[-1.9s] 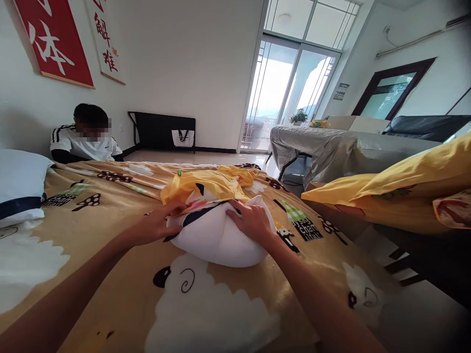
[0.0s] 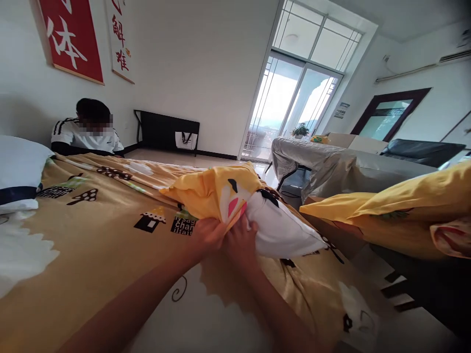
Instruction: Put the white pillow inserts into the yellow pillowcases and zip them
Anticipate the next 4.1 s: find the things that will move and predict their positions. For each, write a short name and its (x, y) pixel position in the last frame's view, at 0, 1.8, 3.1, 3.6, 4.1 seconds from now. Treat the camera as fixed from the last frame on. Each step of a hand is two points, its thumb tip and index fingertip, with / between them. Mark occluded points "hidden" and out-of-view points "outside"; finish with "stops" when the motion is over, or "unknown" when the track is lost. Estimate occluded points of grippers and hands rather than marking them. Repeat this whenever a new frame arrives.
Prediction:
white pillow insert: (272, 228) (270, 260) (253, 299) (253, 299) (247, 301)
yellow pillowcase: (212, 192) (206, 205) (202, 221) (204, 229) (204, 231)
left hand: (219, 226)/(218, 240) (217, 247)/(220, 247) (183, 239)/(180, 241) (156, 254)/(157, 259) (109, 275)/(90, 225)
right hand: (219, 230)/(220, 217) (233, 246)/(226, 241) (235, 219)/(245, 227) (263, 259)/(260, 247) (248, 284)/(254, 257)

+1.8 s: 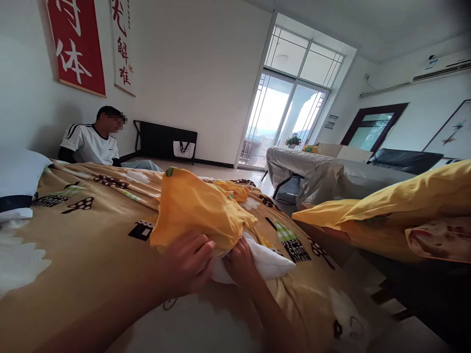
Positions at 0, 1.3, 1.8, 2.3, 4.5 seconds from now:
white pillow insert: (254, 261) (228, 287) (228, 287) (228, 295) hidden
yellow pillowcase: (197, 211) (194, 226) (196, 234) (195, 235) (237, 228)
left hand: (207, 250)/(209, 250) (175, 243)/(172, 246) (149, 258)/(149, 263) (103, 277)/(89, 229) (225, 259)/(229, 257)
right hand: (224, 251)/(218, 247) (225, 224)/(235, 232) (251, 262)/(249, 250) (237, 288)/(244, 261) unknown

